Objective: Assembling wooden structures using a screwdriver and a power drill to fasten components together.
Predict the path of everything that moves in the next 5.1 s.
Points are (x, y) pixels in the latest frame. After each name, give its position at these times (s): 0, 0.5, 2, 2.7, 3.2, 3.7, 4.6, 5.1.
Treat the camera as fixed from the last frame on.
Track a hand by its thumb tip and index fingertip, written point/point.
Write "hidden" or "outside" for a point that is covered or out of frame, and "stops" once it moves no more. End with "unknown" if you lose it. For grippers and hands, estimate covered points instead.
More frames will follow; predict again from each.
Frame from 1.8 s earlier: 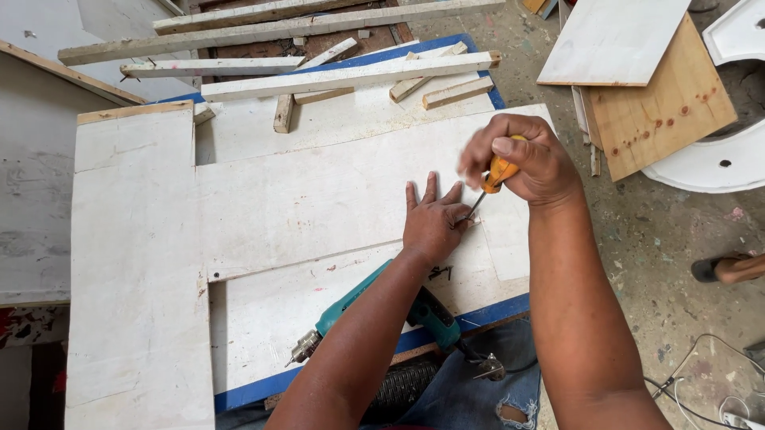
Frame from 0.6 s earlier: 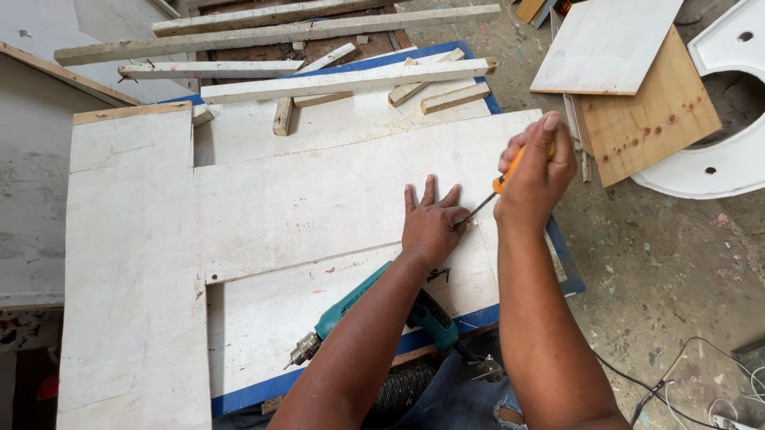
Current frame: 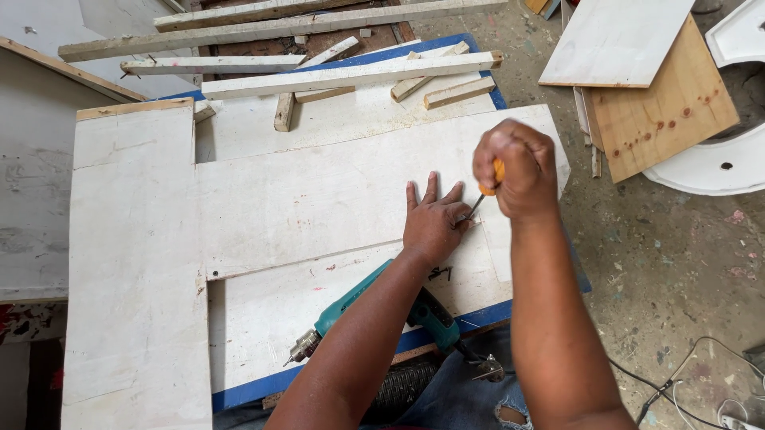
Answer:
orange-handled screwdriver: (490, 184) (491, 173) (487, 179) (490, 179) (482, 187) (495, 173) (500, 172) (483, 187)
right hand: (495, 139)/(488, 166) (474, 143)/(472, 149) (484, 142)/(463, 134) (529, 109)/(512, 88) (480, 154)/(452, 143) (535, 108)/(511, 89) (559, 115)/(512, 129) (476, 169)/(449, 173)

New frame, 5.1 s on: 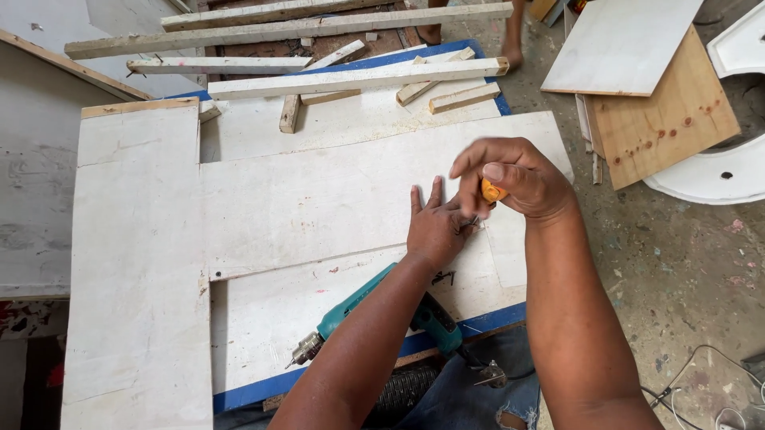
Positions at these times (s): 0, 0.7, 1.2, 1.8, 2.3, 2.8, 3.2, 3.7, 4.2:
orange-handled screwdriver: (491, 192) (495, 181) (487, 188) (490, 185) (501, 181) (509, 181) (507, 190) (503, 186) (495, 178)
right hand: (485, 174)/(458, 177) (509, 133)/(485, 141) (485, 151)/(458, 142) (477, 163)/(478, 175) (529, 112)/(519, 103) (509, 155)/(485, 171) (560, 126)/(520, 152) (509, 140)/(509, 170) (509, 121)/(479, 144)

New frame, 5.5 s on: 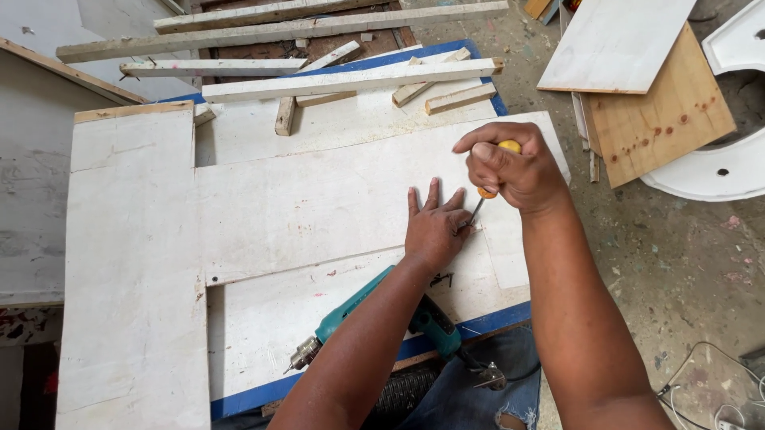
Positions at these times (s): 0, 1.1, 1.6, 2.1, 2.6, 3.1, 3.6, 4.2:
orange-handled screwdriver: (489, 189) (490, 195) (490, 181) (492, 190) (487, 189) (489, 192) (491, 184) (505, 184)
right hand: (480, 149)/(461, 146) (483, 156)/(463, 135) (505, 122)/(477, 113) (486, 146)/(465, 125) (469, 154)/(470, 173) (472, 154)/(466, 147) (499, 128)/(477, 156) (525, 132)/(515, 106)

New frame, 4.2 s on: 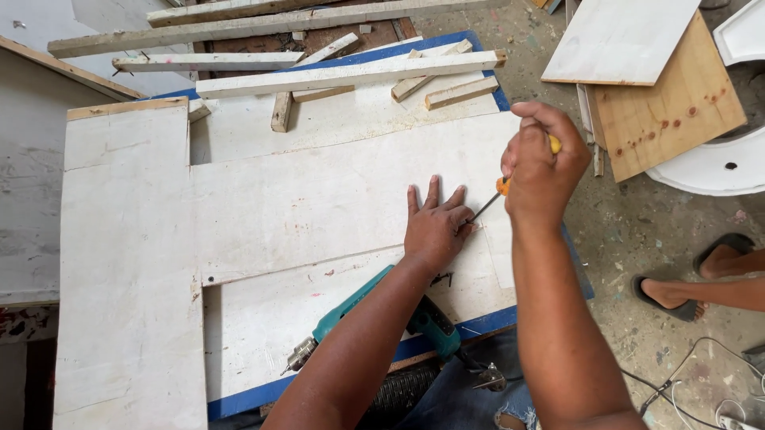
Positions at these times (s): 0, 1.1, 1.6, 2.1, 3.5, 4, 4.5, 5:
orange-handled screwdriver: (504, 184) (492, 185) (500, 191) (504, 189) (483, 187) (503, 185) (497, 194) (495, 192)
right hand: (525, 130)/(516, 103) (489, 125)/(481, 113) (497, 165)/(475, 133) (514, 135)/(508, 123) (472, 165)/(464, 177) (515, 140)/(504, 113) (496, 175)/(473, 169) (489, 147)/(481, 132)

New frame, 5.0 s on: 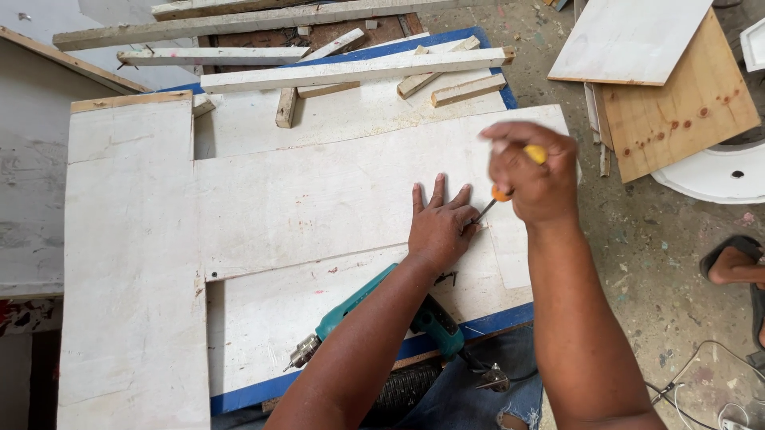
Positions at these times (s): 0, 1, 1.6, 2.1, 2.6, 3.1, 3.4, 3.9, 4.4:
left hand: (477, 226)/(477, 218) (477, 227)/(476, 219) (476, 227)/(476, 219) (476, 227)/(476, 218) (477, 227)/(478, 218) (477, 227)/(476, 221) (478, 228)/(477, 221) (473, 232)/(477, 217) (457, 236)/(472, 211)
right hand: (496, 145)/(489, 130) (485, 152)/(476, 141) (490, 137)/(466, 130) (488, 143)/(473, 132) (520, 126)/(497, 109) (485, 154)/(463, 120) (478, 155)/(467, 140) (516, 115)/(507, 104) (521, 154)/(501, 158)

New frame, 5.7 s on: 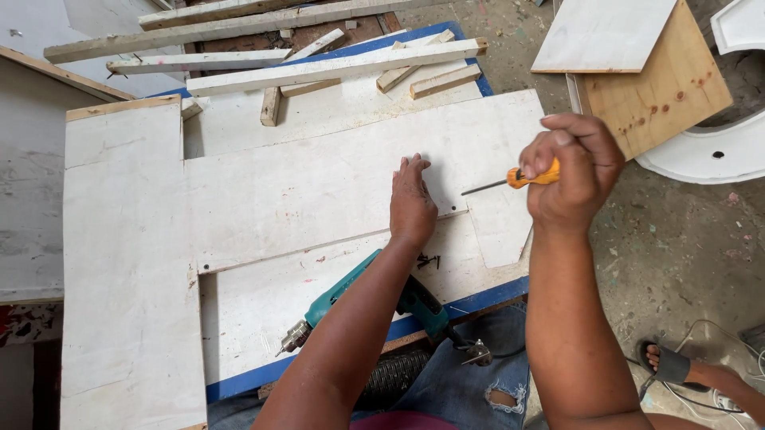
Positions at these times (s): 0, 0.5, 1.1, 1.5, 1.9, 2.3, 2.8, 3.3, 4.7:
orange-handled screwdriver: (521, 177) (476, 181) (156, 251) (116, 268) (113, 270) (110, 275) (108, 265) (117, 270) (91, 277)
left hand: (416, 184)/(430, 167) (279, 252)/(278, 231) (221, 267)/(197, 253) (219, 267)/(193, 255) (216, 269)/(190, 256) (216, 269)/(190, 257) (215, 269)/(186, 257) (216, 268)/(200, 267) (212, 267)/(204, 264)
right hand: (557, 138)/(546, 127) (481, 139)/(468, 127) (133, 205)/(137, 221) (90, 227)/(96, 244) (86, 239)/(95, 254) (87, 245)/(95, 258) (91, 251)/(88, 262) (84, 224)/(86, 242) (43, 239)/(36, 243)

